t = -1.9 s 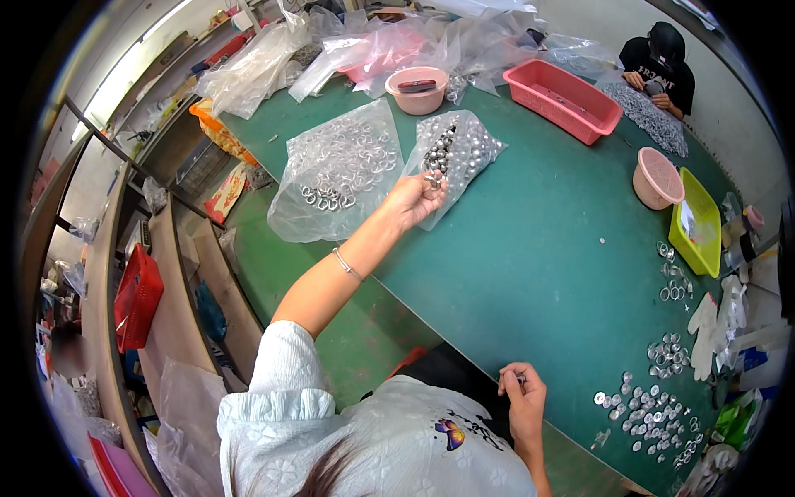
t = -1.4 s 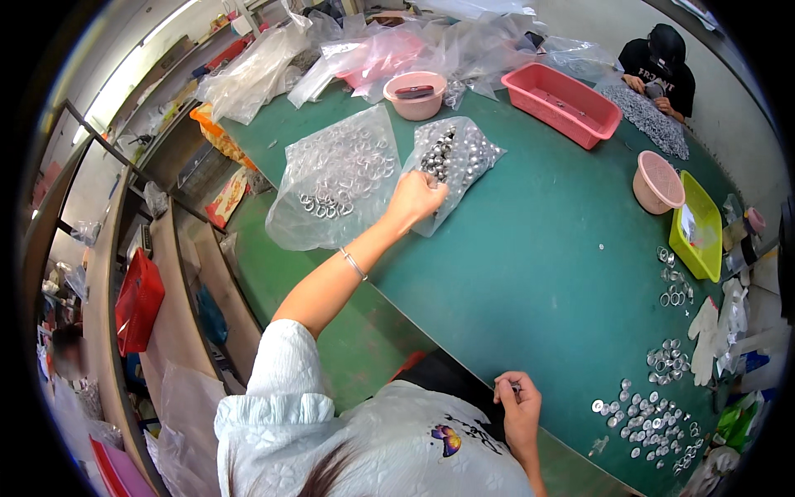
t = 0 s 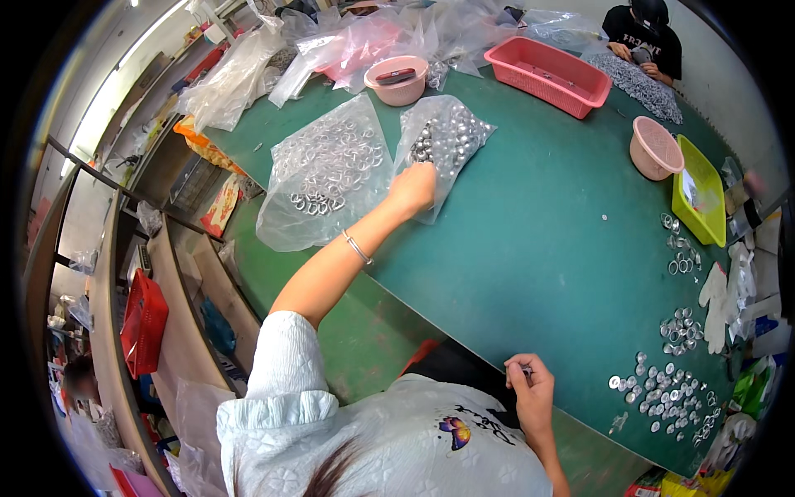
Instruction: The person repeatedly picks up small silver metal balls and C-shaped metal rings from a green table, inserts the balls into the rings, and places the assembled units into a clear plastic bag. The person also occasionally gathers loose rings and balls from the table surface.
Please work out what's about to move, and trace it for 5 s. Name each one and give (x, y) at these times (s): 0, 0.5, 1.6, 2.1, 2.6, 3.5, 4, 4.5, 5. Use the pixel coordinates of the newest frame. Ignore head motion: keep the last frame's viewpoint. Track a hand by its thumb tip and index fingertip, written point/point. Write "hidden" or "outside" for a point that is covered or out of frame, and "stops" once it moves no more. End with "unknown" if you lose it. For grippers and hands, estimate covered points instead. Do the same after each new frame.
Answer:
handful of silver C-shaped rings: (423, 186) (420, 193) (407, 179) hidden hidden hidden hidden hidden (428, 250)
small handful of silver metal pieces: (527, 371) (526, 372) (525, 372) (525, 372) (524, 371) (520, 369) (521, 369) (522, 367) (485, 276)
left hand: (439, 190)/(428, 184) (435, 171)/(433, 178) (404, 154)/(412, 158) (423, 176)/(416, 162) (430, 183)/(430, 181) (414, 181)/(414, 179) (416, 179)/(411, 178) (426, 168)/(427, 168) (446, 241)/(453, 230)

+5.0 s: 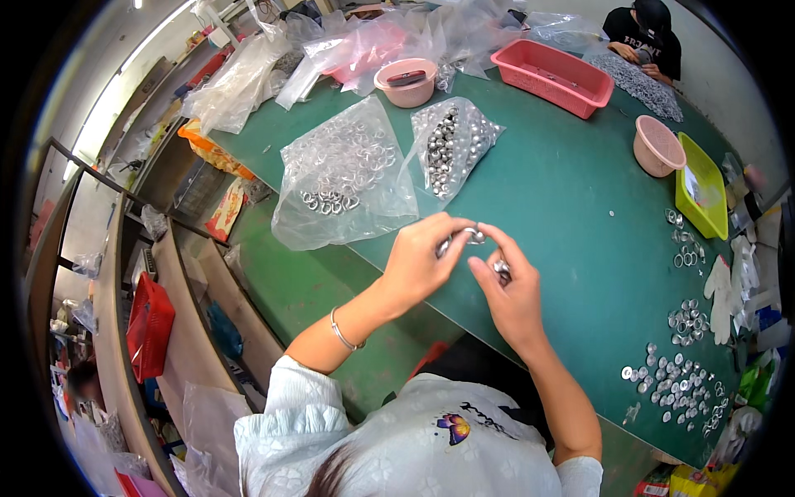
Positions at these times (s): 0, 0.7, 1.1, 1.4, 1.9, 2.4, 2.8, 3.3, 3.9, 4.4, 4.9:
handful of silver C-shaped rings: (445, 246) (456, 278) (462, 297) (466, 302) (330, 201) hidden hidden hidden hidden hidden hidden
silver C-shaped ring: (473, 235) (484, 294) (493, 279) (499, 286) (465, 297) (454, 300) (451, 303) (451, 269) (439, 184) hidden hidden
small handful of silver metal pieces: (502, 270) hidden hidden hidden hidden hidden hidden hidden (480, 218) hidden hidden
left hand: (462, 237)/(469, 227) (471, 286)/(480, 278) (480, 265)/(495, 278) (479, 267)/(496, 277) (317, 193)/(308, 189) (444, 296)/(444, 293) (440, 301)/(446, 296) (431, 261)/(439, 253) (368, 215)/(375, 208) (344, 207)/(329, 200) (405, 238)/(399, 219)
right hand: (476, 259)/(481, 240) (485, 303)/(491, 293) (496, 287)/(506, 283) (502, 285)/(498, 295) (470, 293)/(472, 305) (454, 299)/(457, 304) (450, 303)/(459, 303) (447, 259)/(462, 282) (460, 216)/(456, 215) (442, 185)/(441, 161) (449, 161)/(451, 163)

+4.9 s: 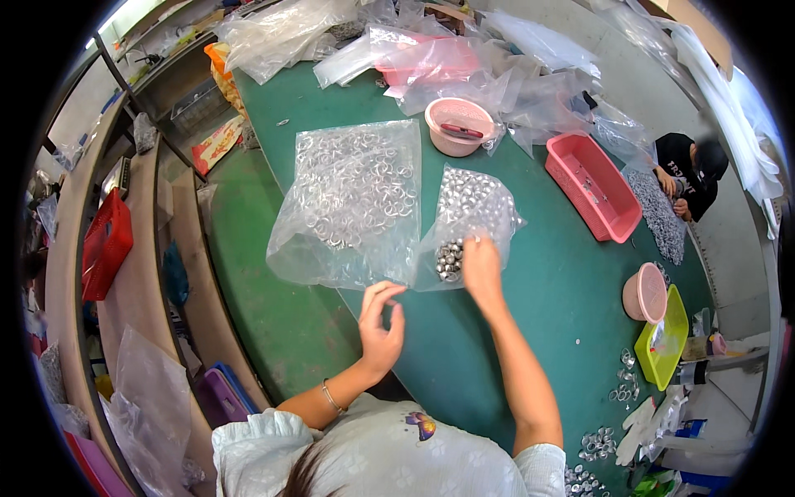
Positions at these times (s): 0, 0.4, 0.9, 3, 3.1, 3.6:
silver metal ball: hidden hidden hidden (468, 271) (468, 273) (468, 312)
left hand: (397, 307)/(401, 290) (424, 233)/(421, 232) (437, 225)/(436, 227) (428, 323)/(434, 309) (431, 322)/(438, 308) (461, 317)/(473, 302)
right hand: (467, 240)/(467, 240) (454, 227)/(453, 230) (464, 229)/(469, 226) (470, 275)/(474, 271) (470, 278)/(472, 274) (469, 317)/(467, 314)

